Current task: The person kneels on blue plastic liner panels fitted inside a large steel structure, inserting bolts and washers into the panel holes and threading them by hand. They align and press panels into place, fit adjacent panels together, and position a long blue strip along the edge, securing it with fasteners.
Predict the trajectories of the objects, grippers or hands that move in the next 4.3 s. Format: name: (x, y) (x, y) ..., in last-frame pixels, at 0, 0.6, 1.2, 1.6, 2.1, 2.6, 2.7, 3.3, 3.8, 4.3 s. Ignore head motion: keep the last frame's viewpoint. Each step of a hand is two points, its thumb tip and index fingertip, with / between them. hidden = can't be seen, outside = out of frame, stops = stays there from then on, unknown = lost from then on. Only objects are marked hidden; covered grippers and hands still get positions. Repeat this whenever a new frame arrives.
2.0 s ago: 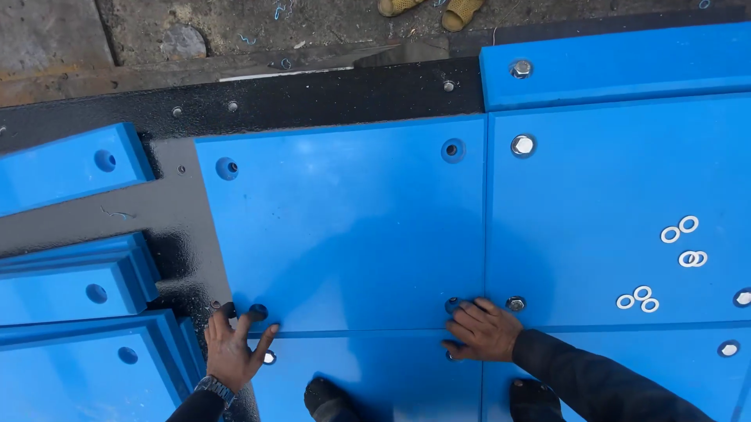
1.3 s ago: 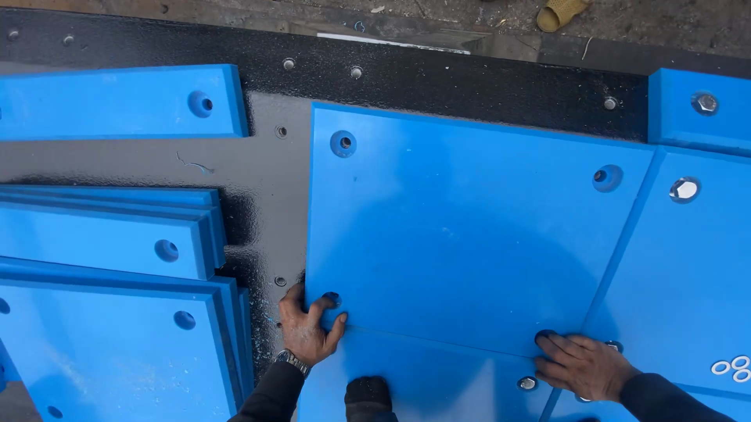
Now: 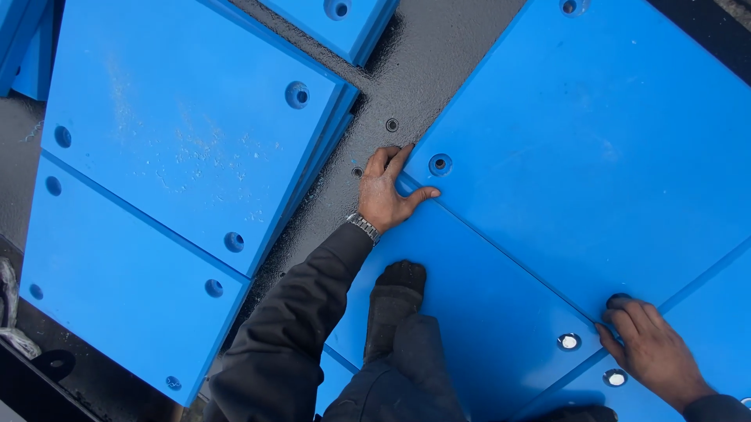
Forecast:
square blue plastic panel: (598, 152) (511, 113) (521, 71) (538, 51) stops
left hand: (439, 196)/(410, 146) (437, 175)/(419, 126) (439, 168)/(418, 127) (601, 214)/(620, 170) (740, 418)/outside (735, 415)/outside (725, 407)/(741, 399) (724, 410)/(732, 401) (731, 410)/(733, 398) (733, 409)/(731, 396)
right hand: (600, 335)/(608, 312) (659, 374)/(667, 360) (620, 314)/(645, 299) outside outside unknown

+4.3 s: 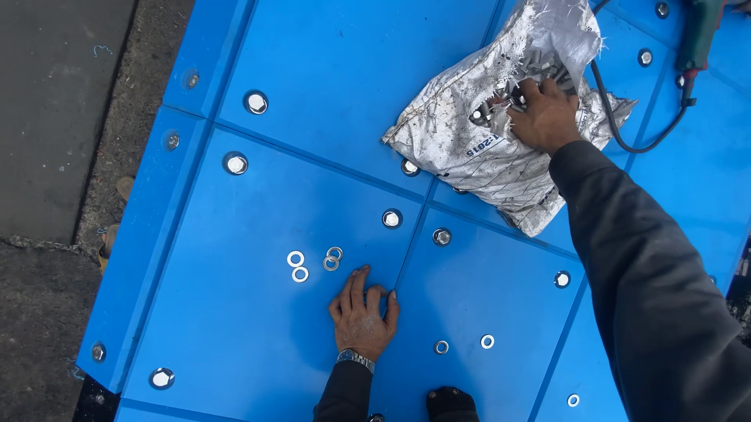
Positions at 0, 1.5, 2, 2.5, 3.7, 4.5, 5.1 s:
white woven sack of bolts: (510, 123) hidden (494, 80) stops
handful of steel hex bolts: (518, 98) (300, 348) (277, 334) (311, 364) stops
flat steel washer: (368, 294) (368, 294) (368, 294) (368, 294) (327, 295) (329, 351) (333, 360)
flat steel washer: (365, 276) (365, 276) (365, 276) (365, 276) (325, 304) (326, 355) (330, 364)
flat steel washer: (377, 279) (377, 279) (362, 266) (347, 253) (332, 326) (313, 375) (313, 391)
flat steel washer: (296, 258) (296, 258) (296, 258) (296, 258) (296, 258) (290, 213) (290, 224)
flat steel washer: (300, 274) (300, 274) (300, 274) (300, 274) (300, 274) (300, 274) (276, 246)
left hand: (392, 292)/(381, 292) (253, 387)/(250, 373) (281, 391)/(236, 385) (285, 394)/(261, 385) (273, 334)/(291, 320) (273, 393)/(298, 387) (271, 411)/(300, 401)
right hand: (507, 107)/(522, 85) (265, 355)/(281, 352) (267, 357)/(252, 346) (328, 283)/(319, 265) (291, 356)/(291, 334) (275, 231)/(262, 210) (280, 258)/(275, 236)

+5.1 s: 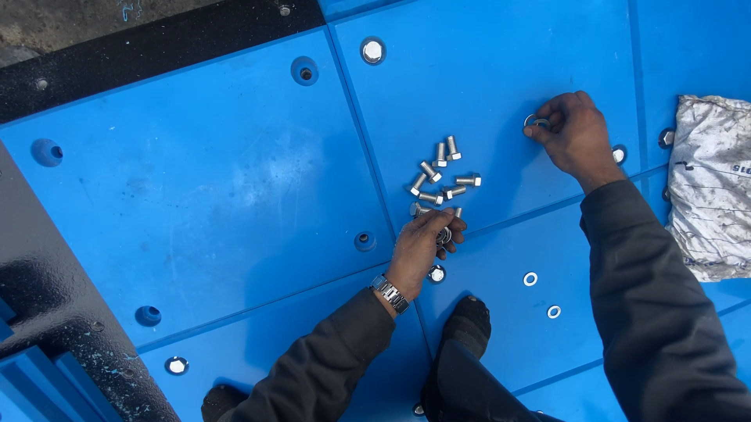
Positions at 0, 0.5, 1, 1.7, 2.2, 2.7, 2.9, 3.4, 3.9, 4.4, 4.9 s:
steel hex bolt: hidden hidden hidden (367, 163) (264, 92) (253, 98) (247, 108) (260, 109) (258, 108) (239, 113) (242, 112)
flat steel washer: (445, 236) hidden hidden (149, 209) (231, 97) hidden hidden hidden hidden hidden hidden
flat steel washer: (445, 236) hidden hidden (248, 180) (254, 196) (259, 211) stops
flat steel washer: (445, 236) hidden hidden (191, 216) stops
flat steel washer: (539, 121) (354, 211) (264, 184) stops
flat steel washer: (532, 122) (348, 213) (271, 199) stops
left hand: (449, 211)/(460, 228) (235, 279)/(250, 264) (219, 218)/(235, 200) (229, 182)/(221, 172) (295, 92)/(272, 84) (158, 167)/(157, 173) (137, 223)/(137, 225) (135, 244)/(135, 249) stops
right hand: (525, 131)/(543, 115) (358, 217)/(360, 204) (375, 175)/(379, 162) (395, 172)/(408, 155) (314, 102)/(320, 79) (299, 102)/(296, 84) (299, 109)/(292, 92) (307, 99)/(310, 83) (300, 108)/(320, 93) (287, 109)/(306, 91) (287, 107)/(323, 104)

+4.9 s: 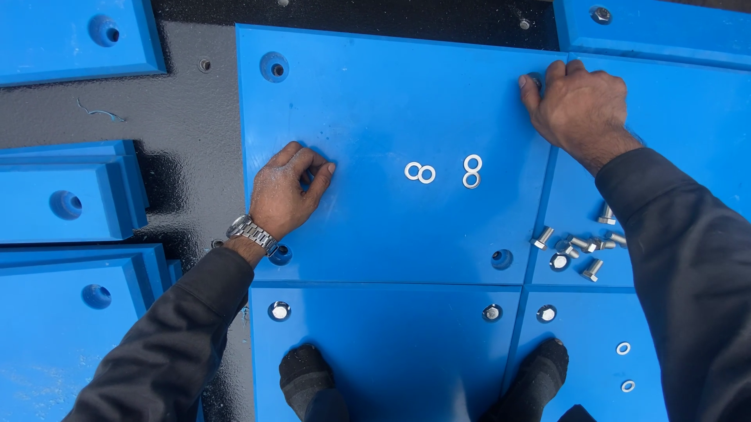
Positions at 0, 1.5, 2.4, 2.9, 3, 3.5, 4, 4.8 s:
steel hex bolt: hidden hidden (563, 248) (528, 250) (524, 248) (509, 240) stops
flat steel washer: (413, 171) (414, 176) (479, 239) (511, 245) hidden hidden hidden hidden
left hand: (332, 170)/(321, 172) (408, 186)/(408, 164) (480, 241)/(479, 235) (464, 250)/(465, 243) (447, 244)/(447, 238) (426, 236)/(426, 230) (423, 233)/(422, 226) (419, 233)/(417, 227)
right hand: (529, 87)/(562, 97) (527, 81)/(555, 90) (547, 258)/(554, 237) (519, 260)/(522, 240) (514, 258)/(518, 239) (505, 248)/(515, 236) (499, 240)/(518, 238) (500, 243)/(520, 239)

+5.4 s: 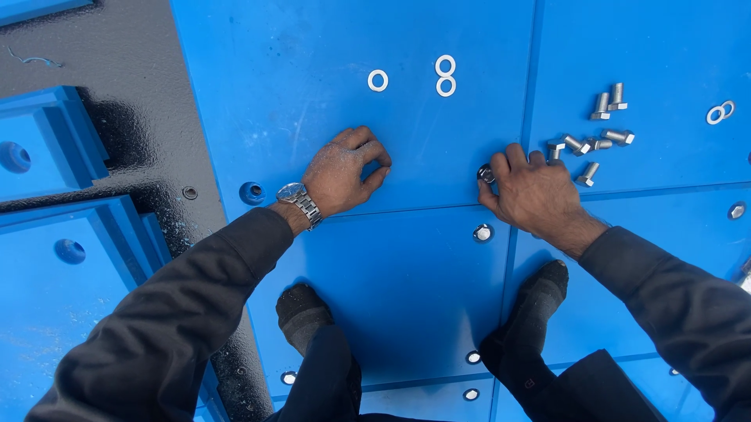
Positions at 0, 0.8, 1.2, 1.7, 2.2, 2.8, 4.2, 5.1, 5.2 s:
steel hex bolt: (486, 175) (486, 174) (489, 171) (488, 196) stops
steel hex bolt: (617, 97) (617, 97) (617, 97) (617, 97) (615, 105) (266, 80) outside outside outside
steel hex bolt: hidden hidden hidden hidden hidden hidden (605, 167) (621, 163) (624, 163)
flat steel washer: (378, 80) (383, 83) (371, 82) (247, 18) outside stops
left hand: (385, 172)/(382, 164) (374, 98)/(376, 78) (359, 96)/(382, 79) (240, 27)/(238, 9) (302, 81)/(300, 73) (297, 77)/(299, 58) outside outside outside
right hand: (483, 183)/(509, 174) (484, 186)/(505, 175) (484, 181)/(507, 169) (582, 132)/(606, 139) (616, 113)/(645, 113) (458, 145)/(470, 121) (333, 261)/(326, 226) (605, 175)/(619, 145) (601, 174)/(613, 147)

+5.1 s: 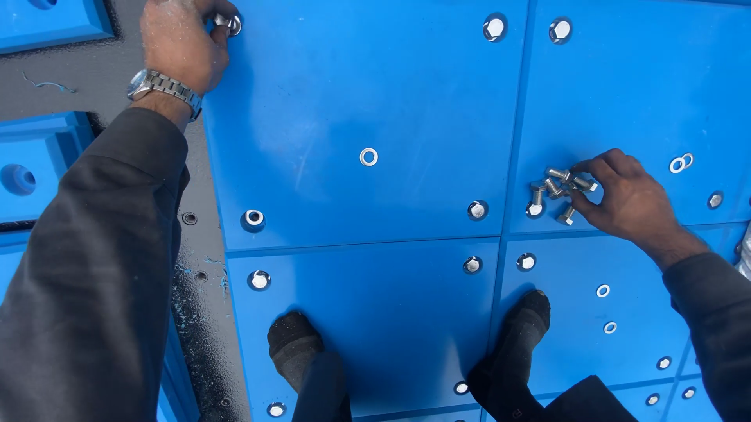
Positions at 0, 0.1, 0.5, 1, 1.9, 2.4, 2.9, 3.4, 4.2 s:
steel hex bolt: (228, 22) (229, 16) (233, 31) (233, 36) (234, 31) (232, 27) (232, 32) (235, 38) (204, 58)
steel hex bolt: (586, 184) (588, 184) (574, 148) (369, 232) (313, 229) (313, 228) (312, 229) (315, 232) (231, 285)
left hand: (222, 25)/(224, 18) (224, 23)/(224, 15) (241, 33)/(232, 15) (236, 32)/(221, 25) (228, 35)/(226, 19) (235, 39)/(232, 19) (238, 35)/(237, 21) (237, 46)/(239, 25) (280, 271)/(272, 251)
right hand: (574, 196)/(584, 169) (570, 195)/(578, 171) (575, 175)/(590, 156) (395, 240)/(399, 224) (343, 239)/(348, 225) (342, 241)/(347, 227) (340, 240)/(347, 226) (342, 242)/(349, 228) (326, 269)/(329, 264)

